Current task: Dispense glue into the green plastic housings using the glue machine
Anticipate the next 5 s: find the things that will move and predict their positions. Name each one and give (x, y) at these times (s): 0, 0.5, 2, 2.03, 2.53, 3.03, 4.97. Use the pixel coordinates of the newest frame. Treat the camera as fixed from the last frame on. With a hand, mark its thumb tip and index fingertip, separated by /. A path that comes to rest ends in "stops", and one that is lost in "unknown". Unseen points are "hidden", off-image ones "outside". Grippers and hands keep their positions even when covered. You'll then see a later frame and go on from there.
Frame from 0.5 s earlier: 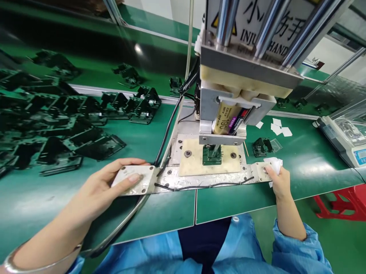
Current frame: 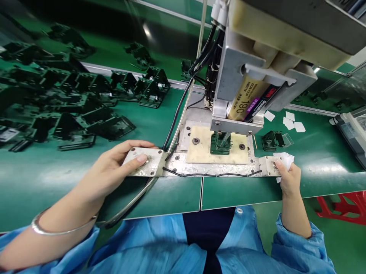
white wiping cloth: (285, 161) (286, 161) (286, 161) (286, 161) (286, 161) (286, 162) (275, 162)
right hand: (275, 161)/(274, 162) (275, 162)/(275, 165) (276, 161)/(276, 164) (276, 161)/(276, 164) (275, 161)/(275, 165) (275, 161)/(276, 166) (266, 163)/(261, 167)

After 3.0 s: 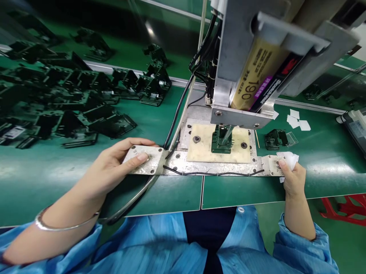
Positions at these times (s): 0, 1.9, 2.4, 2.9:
white wiping cloth: (290, 160) (278, 160) (280, 159) (284, 160)
right hand: (278, 159)/(278, 164) (268, 161)/(263, 165) (269, 160)/(266, 165) (276, 159)/(271, 162)

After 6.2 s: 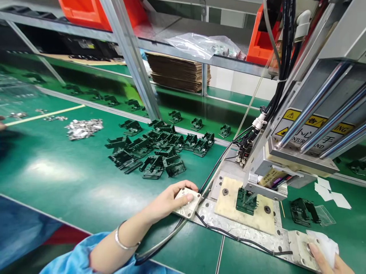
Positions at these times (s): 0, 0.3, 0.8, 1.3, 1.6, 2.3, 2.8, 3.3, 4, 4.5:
left hand: (195, 196)/(195, 193) (195, 196)/(195, 193) (195, 196)/(195, 191) (195, 194)/(193, 189) (197, 196)/(194, 190) (203, 199)/(197, 189) (206, 199)/(198, 190) (207, 199)/(198, 190) (202, 198)/(196, 189) (200, 197)/(196, 189)

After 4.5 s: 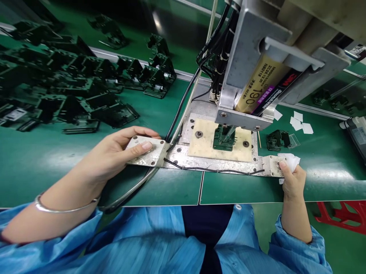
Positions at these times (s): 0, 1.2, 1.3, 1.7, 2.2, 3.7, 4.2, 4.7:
white wiping cloth: (291, 162) (291, 161) (291, 162) (291, 161) (290, 162) (277, 162) (280, 156) (284, 162)
left hand: (158, 144)/(155, 137) (158, 143)/(155, 138) (159, 143)/(155, 138) (163, 143)/(156, 138) (219, 154)/(215, 118) unknown
right hand: (279, 161)/(279, 164) (279, 162)/(279, 166) (279, 162)/(280, 166) (278, 162)/(279, 166) (277, 162)/(279, 169) (266, 163)/(262, 164) (267, 157)/(270, 163) (274, 162)/(270, 163)

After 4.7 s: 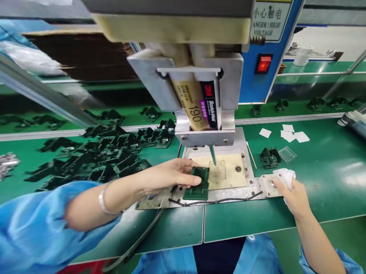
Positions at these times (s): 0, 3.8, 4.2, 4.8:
green plastic housing: (197, 183) (217, 169) stops

